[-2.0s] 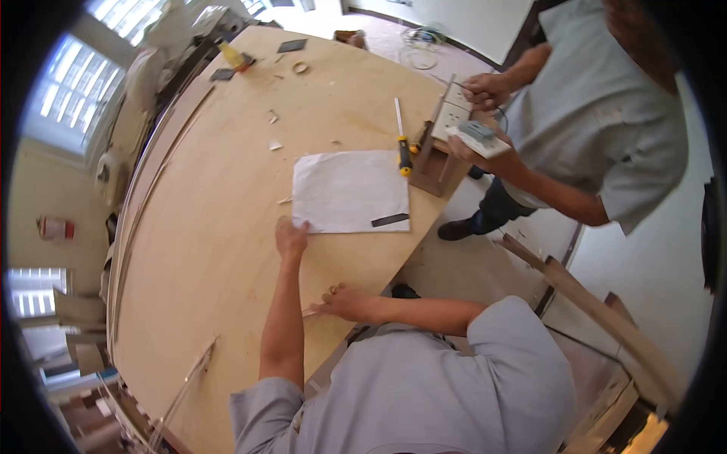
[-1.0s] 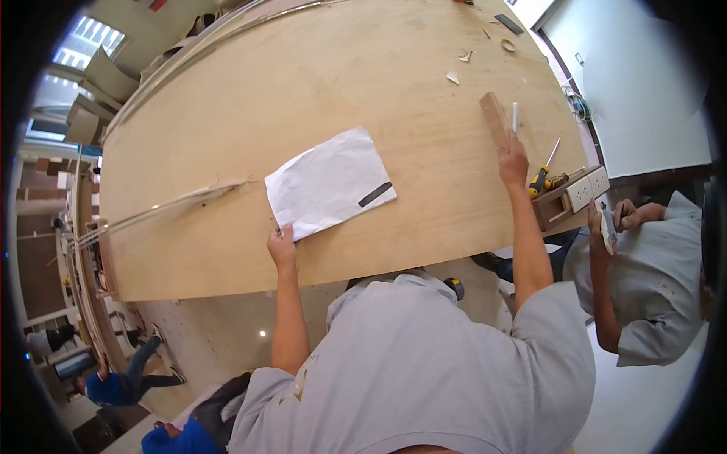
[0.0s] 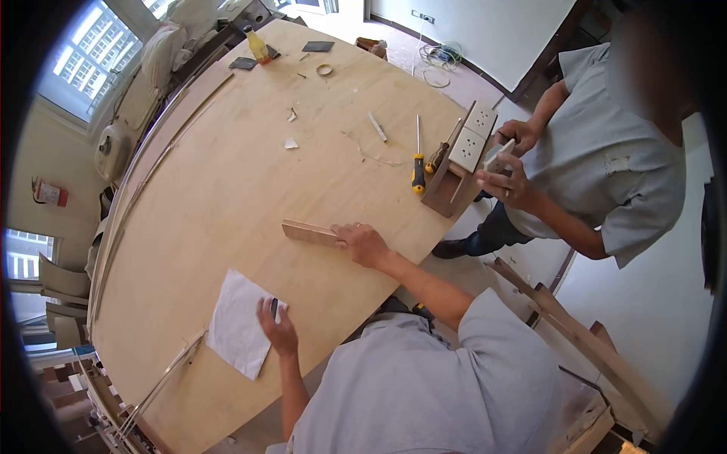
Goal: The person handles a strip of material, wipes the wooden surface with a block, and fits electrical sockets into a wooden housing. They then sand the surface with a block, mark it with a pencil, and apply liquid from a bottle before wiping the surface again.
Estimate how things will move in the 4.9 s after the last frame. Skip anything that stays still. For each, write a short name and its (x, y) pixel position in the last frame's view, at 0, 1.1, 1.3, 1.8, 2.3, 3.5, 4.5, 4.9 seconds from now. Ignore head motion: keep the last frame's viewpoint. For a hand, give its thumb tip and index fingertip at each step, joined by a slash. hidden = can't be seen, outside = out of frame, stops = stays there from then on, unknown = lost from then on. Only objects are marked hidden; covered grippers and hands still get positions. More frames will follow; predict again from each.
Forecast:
slim silver utility knife: (377, 127) (378, 245) (400, 251) (378, 287) (396, 280) hidden hidden hidden
wooden housing with white sockets: (461, 158) (461, 158) (461, 158) (461, 158) (461, 158) (461, 167) (459, 190) (430, 218)
white socket plate with grey back: (499, 157) (499, 157) (499, 157) (499, 157) (499, 157) (439, 200) (429, 215) (378, 253)
yellow and black screwdriver: (418, 163) (418, 163) (418, 163) (418, 163) (418, 163) (416, 148) (408, 159) (287, 288)
dark amber-handled screwdriver: (441, 151) (441, 151) (441, 151) (441, 151) (441, 151) (435, 148) (438, 157) (289, 237)
left hand: (280, 309)/(270, 302) (313, 283)/(304, 272) (329, 282)/(320, 269) (370, 293)/(371, 284) (394, 282)/(390, 279) (433, 162)/(414, 154) (425, 164)/(416, 155) (300, 269)/(287, 277)
right hand: (344, 242)/(336, 229) (383, 241)/(377, 241) (404, 245)/(398, 247) (387, 286)/(383, 281) (414, 265)/(413, 254) (485, 127)/(491, 120) (478, 192)/(459, 166) (458, 224)/(433, 190)

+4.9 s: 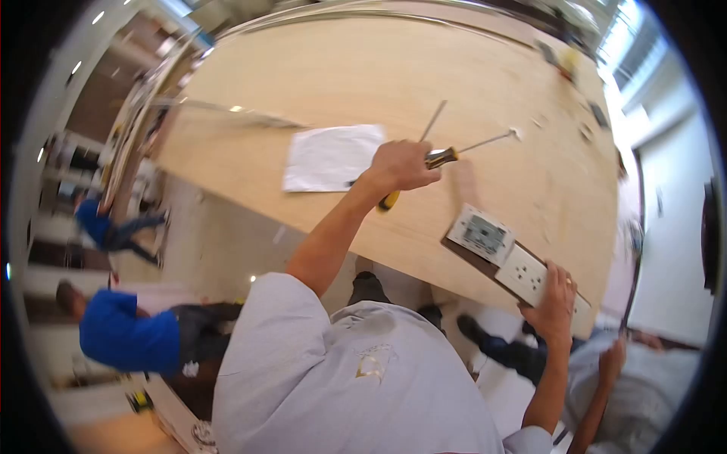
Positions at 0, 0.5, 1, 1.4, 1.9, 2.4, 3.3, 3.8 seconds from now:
small flat wooden block: (463, 184) (463, 184) (463, 184) (460, 185) (399, 199) (493, 192) (417, 197) (421, 198)
slim silver utility knife: hidden hidden (210, 150) (250, 154) (348, 170) (341, 161) (329, 172) (330, 173)
wooden housing with white sockets: (521, 274) (265, 156) (235, 132) stops
white socket plate with grey back: (482, 235) (245, 143) (209, 110) stops
yellow and black screwdriver: (409, 168) (216, 186) (218, 160) stops
dark amber-handled screwdriver: (452, 153) (216, 156) (217, 143) stops
left hand: (431, 173)/(416, 166) (217, 162)/(216, 169) (211, 147)/(213, 154) (278, 175)/(280, 175) (352, 173)/(352, 167) (346, 162)/(345, 163) (326, 173)/(331, 169) (327, 174)/(331, 171)
right hand: (525, 304)/(547, 264) (267, 170)/(275, 144) (232, 156)/(231, 137) (432, 197)/(449, 187) (400, 223)/(410, 218) (472, 213)/(484, 218) (395, 210)/(405, 219) (396, 210)/(406, 220)

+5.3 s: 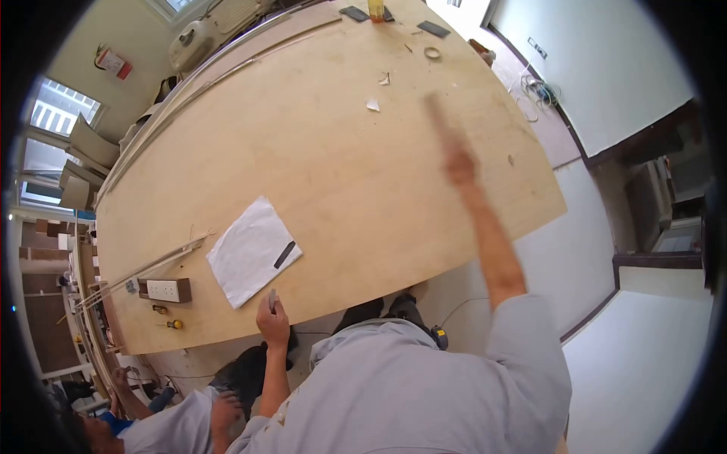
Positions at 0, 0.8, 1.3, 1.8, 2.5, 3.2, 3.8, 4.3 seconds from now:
small flat wooden block: (441, 123) (397, 143) (475, 128) (535, 142) (552, 183) (559, 129) (493, 29) (471, 72)
slim silver utility knife: (273, 301) (378, 248) (456, 224) (433, 277) (511, 204) (520, 109) (493, 35) (479, 75)
left hand: (278, 296)/(277, 291) (383, 244)/(379, 244) (464, 220)/(454, 218) (439, 274)/(432, 272) (517, 203)/(508, 204) (523, 106)/(520, 112) (499, 33)/(494, 36) (474, 72)/(478, 76)
right hand: (439, 158)/(442, 145) (430, 146)/(417, 125) (498, 155)/(486, 137) (544, 175)/(541, 152) (570, 174)/(562, 166) (570, 130)/(565, 128) (515, 40)/(506, 40) outside

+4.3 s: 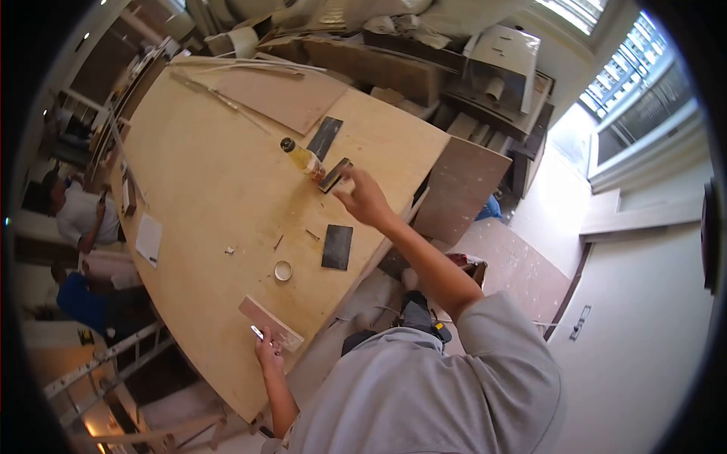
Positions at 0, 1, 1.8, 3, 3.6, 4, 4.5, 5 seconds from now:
small flat wooden block: (270, 323) (276, 331) (274, 330) (274, 330) (272, 331) (229, 291) (221, 265) (223, 267)
slim silver utility knife: (259, 334) (267, 344) (266, 346) (265, 346) (264, 345) (218, 298) (220, 267) (221, 270)
bottle of yellow liquid: (303, 160) (268, 177) stops
bunch of long thin pale strips: (256, 65) (256, 65) (256, 65) (260, 57) (231, 62) stops
left hand: (267, 327)/(267, 332) (269, 336)/(274, 339) (269, 337)/(274, 342) (269, 336)/(273, 341) (269, 337)/(273, 342) (224, 293)/(229, 299) (227, 262)/(222, 273) (231, 264)/(228, 274)
right hand: (335, 196)/(341, 172) (261, 182)/(257, 167) (320, 102)/(333, 83) (314, 83)/(319, 63) (337, 101)/(339, 85) (390, 134)/(391, 122) (465, 162)/(467, 152) (317, 57)/(325, 43)

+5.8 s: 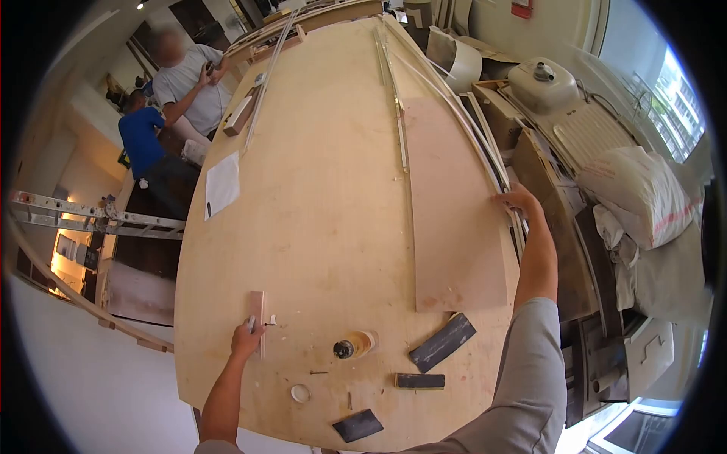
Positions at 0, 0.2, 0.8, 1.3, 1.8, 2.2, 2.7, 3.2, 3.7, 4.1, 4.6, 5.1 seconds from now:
bunch of long thin pale strips: (468, 119) (466, 118) (388, 135) (380, 142) stops
long thin plywood board: (454, 202) (454, 202) (454, 202) (450, 201) (458, 200) (462, 200) (467, 201) (510, 221) (588, 328) (558, 414) (552, 426) hidden
right hand: (496, 197)/(505, 186) (498, 188)/(504, 179) (437, 178)/(454, 168) (409, 245)/(441, 209) (485, 235)/(509, 235) unknown

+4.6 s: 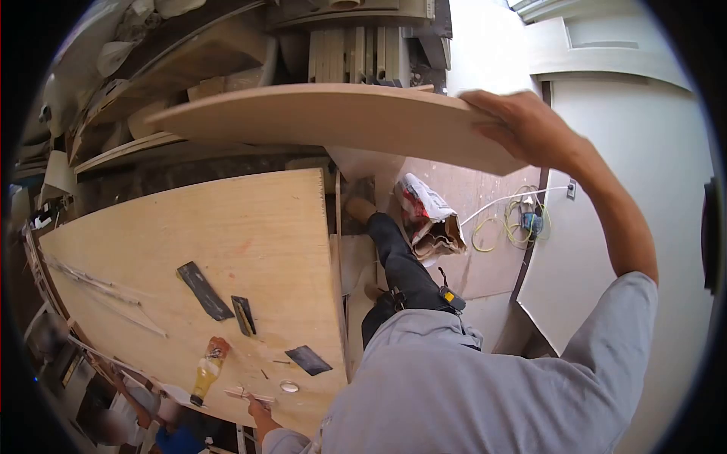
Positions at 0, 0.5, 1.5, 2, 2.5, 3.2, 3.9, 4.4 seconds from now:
small flat wooden block: (250, 395) (251, 397) (248, 397) (246, 397) (242, 400) (241, 400) (302, 436) (314, 438)
slim silver utility knife: hidden hidden hidden hidden (247, 400) (246, 399) (287, 427) (317, 443)
long black sandpaper sheet: (204, 291) (204, 291) (204, 291) (204, 291) (213, 300) (285, 332) (331, 414) (320, 399)
black sanding block: (243, 316) (243, 316) (243, 316) (243, 316) (243, 316) (286, 346) (321, 423) (310, 406)
square black sandpaper sheet: (308, 360) (308, 360) (308, 360) (308, 360) (308, 360) (308, 360) (322, 423) (309, 410)
left hand: (246, 390)/(256, 396) (247, 392)/(260, 399) (250, 395)/(261, 399) (253, 395)/(260, 399) (244, 396)/(254, 401) (248, 397)/(253, 398) (303, 442)/(304, 431) (315, 442)/(318, 437)
right hand: (483, 127)/(460, 100) (220, 155)/(220, 152) (210, 143)/(206, 140) (226, 122)/(214, 95) (194, 313)/(189, 323) (291, 362)/(264, 367) (333, 444)/(324, 435) (324, 427)/(310, 416)

